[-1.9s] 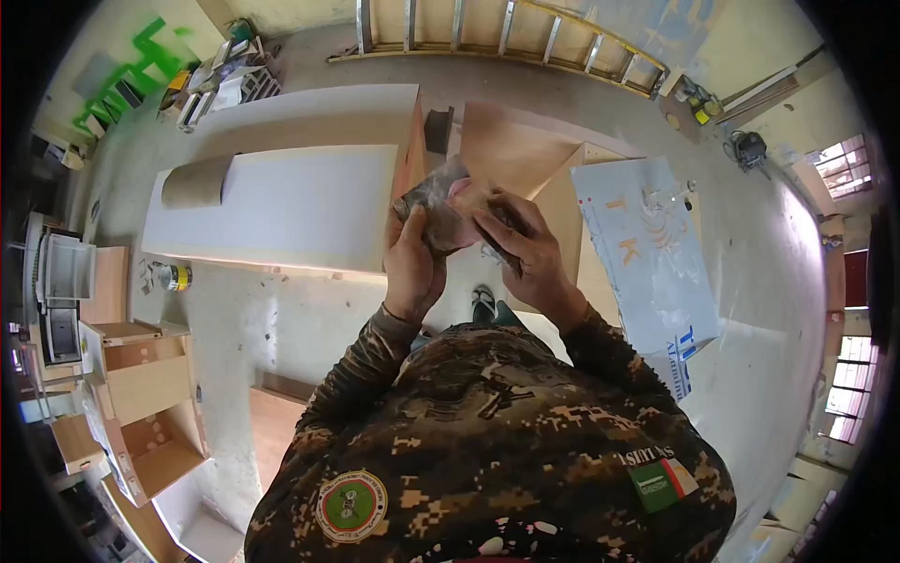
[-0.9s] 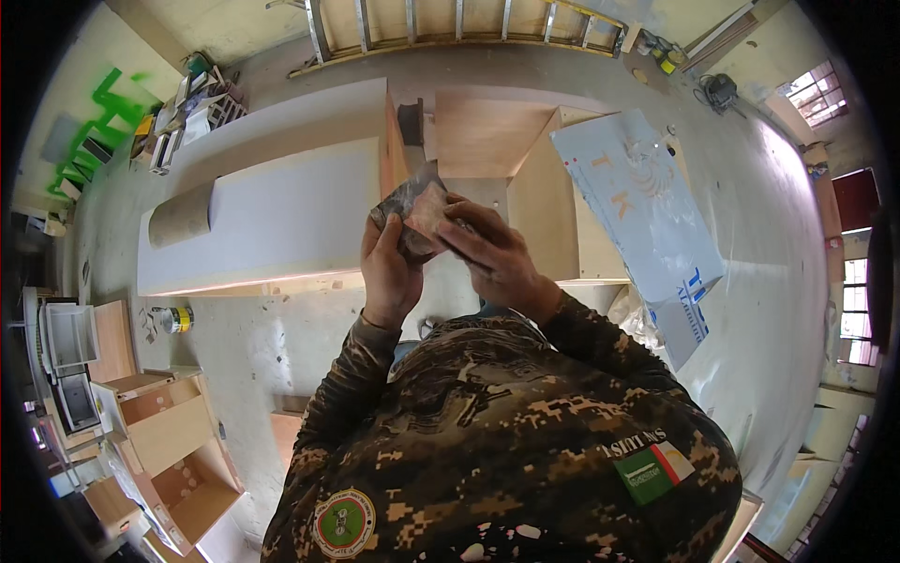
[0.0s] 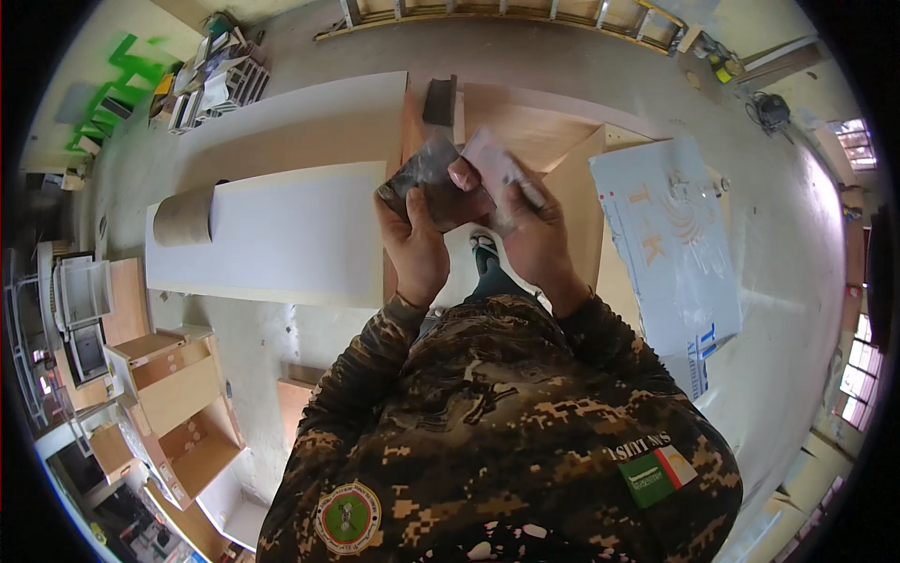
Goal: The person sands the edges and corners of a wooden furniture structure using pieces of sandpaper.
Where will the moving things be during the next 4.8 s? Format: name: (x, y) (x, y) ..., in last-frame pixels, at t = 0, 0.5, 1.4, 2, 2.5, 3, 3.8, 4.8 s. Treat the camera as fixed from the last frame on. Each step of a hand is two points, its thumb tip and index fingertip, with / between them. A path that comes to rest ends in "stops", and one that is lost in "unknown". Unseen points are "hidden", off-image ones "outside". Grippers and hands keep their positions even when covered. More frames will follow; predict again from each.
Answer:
square metal putty scraper: (433, 186) (369, 182) (289, 192) (292, 204) stops
square metal putty scraper: (498, 169) (494, 190) (438, 123) (421, 96) (415, 110) (413, 105) stops
left hand: (412, 191)/(411, 181) (340, 188)/(341, 177) (278, 192)/(282, 175) (288, 205)/(295, 186) (287, 201)/(294, 189) (286, 196)/(295, 189) stops
right hand: (518, 188)/(511, 149) (514, 172)/(491, 171) (436, 149)/(423, 128) (411, 117)/(407, 93) (413, 128)/(406, 108) (415, 108)/(406, 95) stops

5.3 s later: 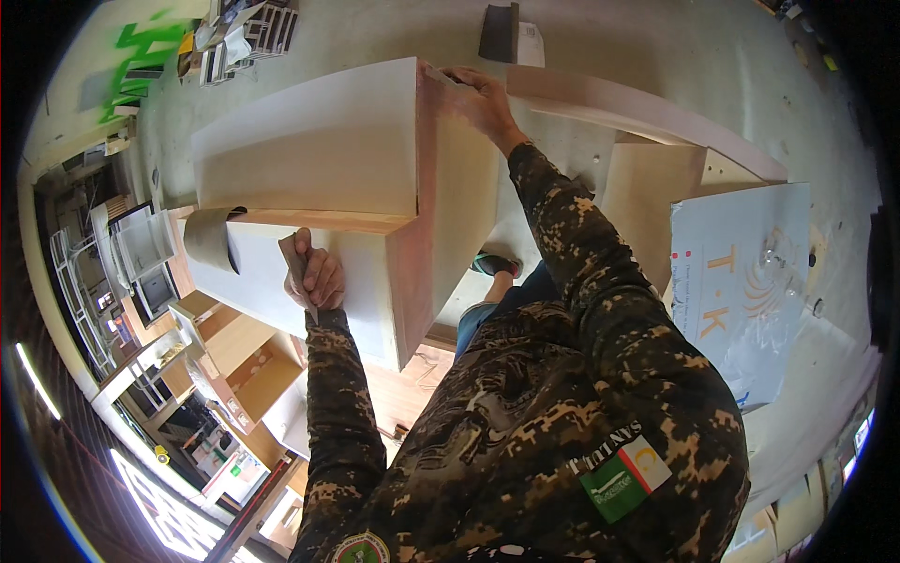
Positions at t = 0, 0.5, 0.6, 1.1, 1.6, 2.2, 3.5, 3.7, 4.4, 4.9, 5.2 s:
square metal putty scraper: (450, 77) (447, 80) (448, 79) (447, 81) (446, 79) (443, 75) (447, 94) (434, 117) (442, 99) (443, 114) (428, 159)
right hand: (452, 93)/(440, 74) (448, 93)/(435, 73) (449, 93)/(438, 74) (449, 92)/(439, 77) (443, 96)/(433, 74) (435, 95)/(429, 71) (453, 123)/(434, 96) (442, 142)/(420, 122) (447, 108)/(430, 89) (451, 136)/(442, 114) (440, 178)/(429, 163)

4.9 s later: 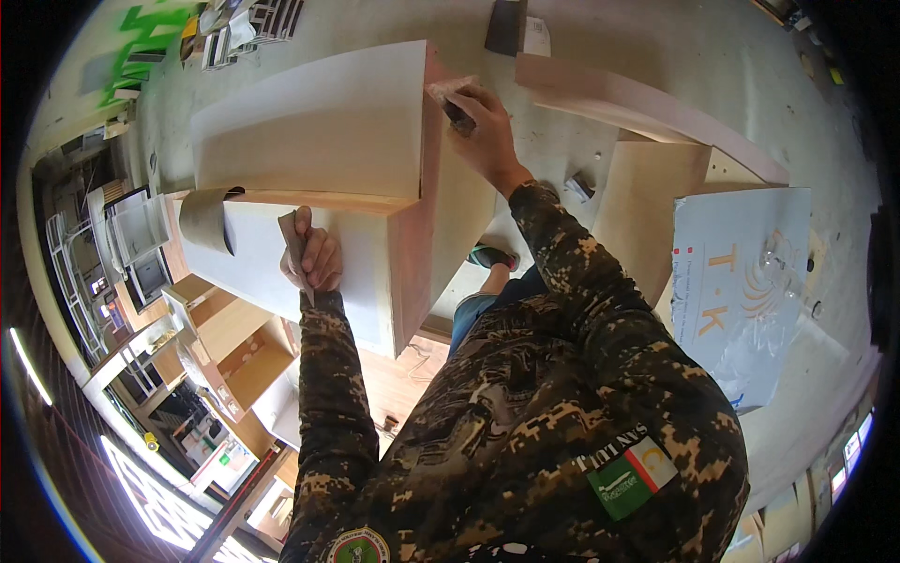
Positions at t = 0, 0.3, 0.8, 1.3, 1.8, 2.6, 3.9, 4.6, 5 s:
square metal putty scraper: (294, 246) (295, 247) (295, 245) (294, 245) (294, 243) (293, 244) (358, 209) (321, 239) (322, 241)
square metal putty scraper: (451, 99) (433, 143) (449, 139) (432, 161) (446, 160) (439, 163) (428, 202) (462, 207) (445, 198)
left hand: (287, 225)/(299, 230) (287, 227)/(299, 232) (290, 229)/(299, 228) (287, 227)/(299, 229) (287, 229)/(298, 228) (285, 230)/(297, 226) (345, 221)/(339, 209) (306, 253)/(304, 227) (301, 250)/(307, 225)
right hand: (458, 121)/(450, 98) (445, 163)/(435, 147) (462, 147)/(440, 128) (446, 188)/(430, 176) (456, 174)/(432, 149) (450, 194)/(434, 178) (457, 244)/(416, 226) (461, 225)/(445, 194) (436, 211)/(438, 176)

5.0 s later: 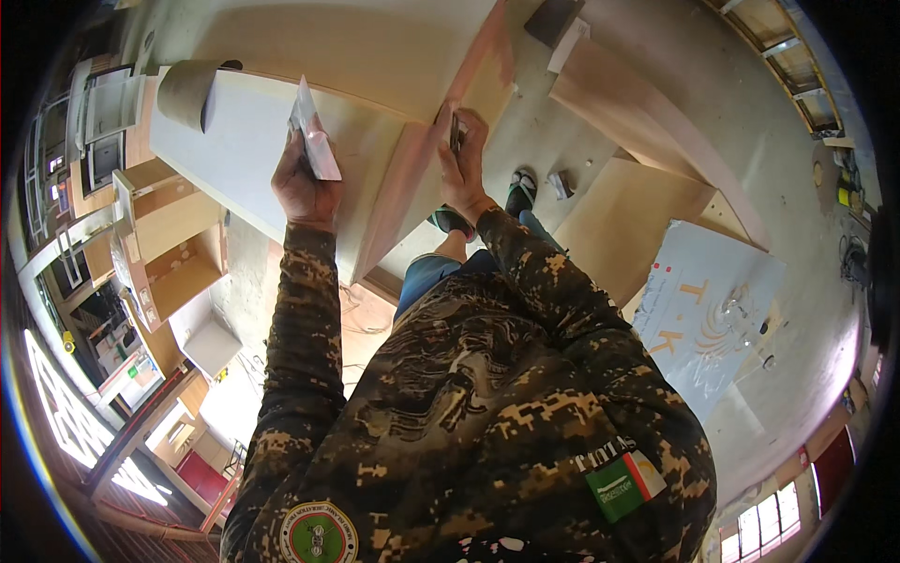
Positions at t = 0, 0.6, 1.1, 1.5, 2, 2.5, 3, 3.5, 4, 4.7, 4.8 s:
square metal putty scraper: (456, 134) (444, 142) (473, 126) (451, 150) (458, 151) (462, 150) (479, 127) (448, 178) (459, 135) (449, 135) (457, 144)
right hand: (442, 143)/(457, 111) (432, 155)/(444, 129) (467, 139)/(468, 110) (447, 161)/(447, 130) (447, 162)/(455, 133) (449, 162)/(454, 133) (473, 138)/(469, 113) (451, 183)/(443, 157) (460, 143)/(456, 120) (445, 144)/(451, 121) (454, 148)/(456, 126)

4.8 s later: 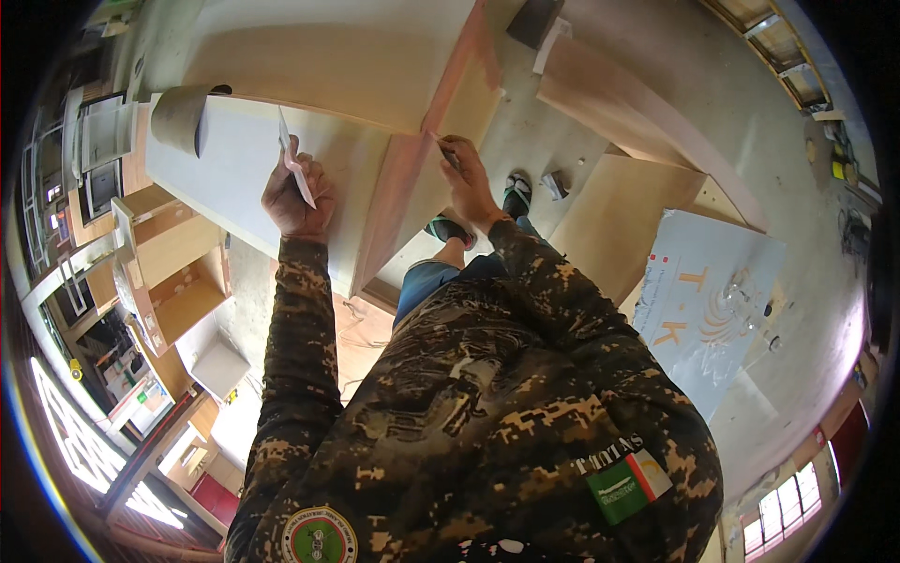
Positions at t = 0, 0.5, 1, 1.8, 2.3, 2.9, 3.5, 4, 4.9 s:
square metal putty scraper: (295, 160) (292, 161) (293, 162) (323, 192) (290, 168) (277, 178) stops
square metal putty scraper: (447, 152) (441, 181) (424, 158) (393, 209) (475, 117) (441, 139) (465, 103) (459, 162) (472, 107)
left hand: (283, 160)/(292, 143) (280, 161)/(293, 141) (274, 174)/(284, 153) (308, 202)/(307, 183) (271, 177)/(280, 157) stops
right hand: (444, 156)/(444, 135) (445, 191)/(436, 171) (433, 176)/(419, 143) (436, 253)/(379, 227) (471, 140)/(470, 103) (441, 148)/(445, 115) (474, 130)/(460, 87) (475, 177)/(451, 147) (473, 126)/(465, 94)

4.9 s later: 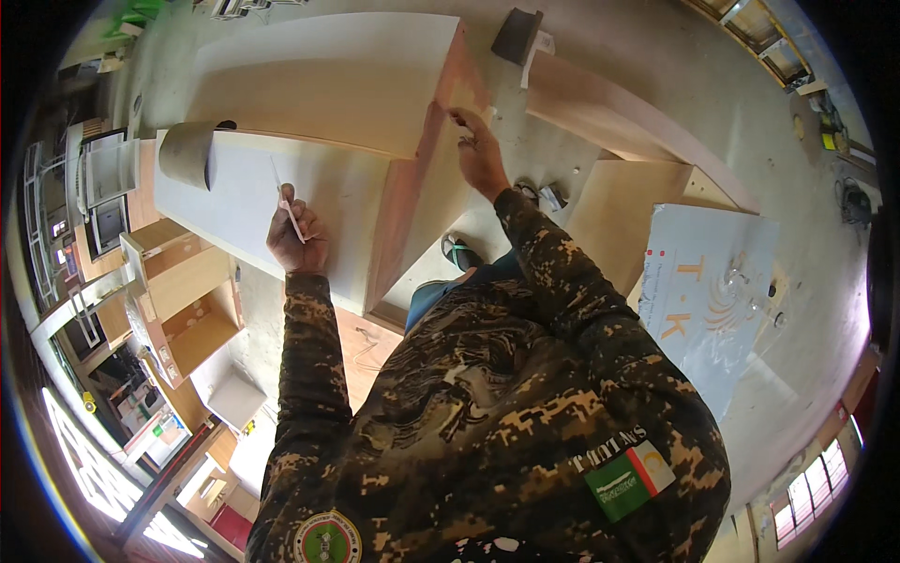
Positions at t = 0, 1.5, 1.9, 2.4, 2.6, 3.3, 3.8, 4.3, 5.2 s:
square metal putty scraper: (287, 205) (293, 150) (292, 151) (293, 150) (327, 143) (407, 124) (315, 123) stops
square metal putty scraper: (461, 128) (439, 115) (474, 130) (445, 162) (471, 164) (458, 103) (472, 91) (445, 102) (452, 148)
left hand: (278, 208)/(285, 193) (282, 158)/(292, 137) (282, 158)/(291, 136) (282, 155)/(291, 135) (306, 151)/(315, 135) (383, 128)/(374, 108) (289, 138)/(283, 129) (292, 138)/(289, 128) (293, 137)/(292, 128)
right hand: (464, 147)/(453, 116) (438, 127)/(442, 97) (476, 149)/(463, 117) (465, 171)/(446, 139) (473, 181)/(452, 151) (486, 140)/(458, 110) (474, 110)/(467, 73) (446, 116)/(446, 86) (470, 161)/(448, 128)

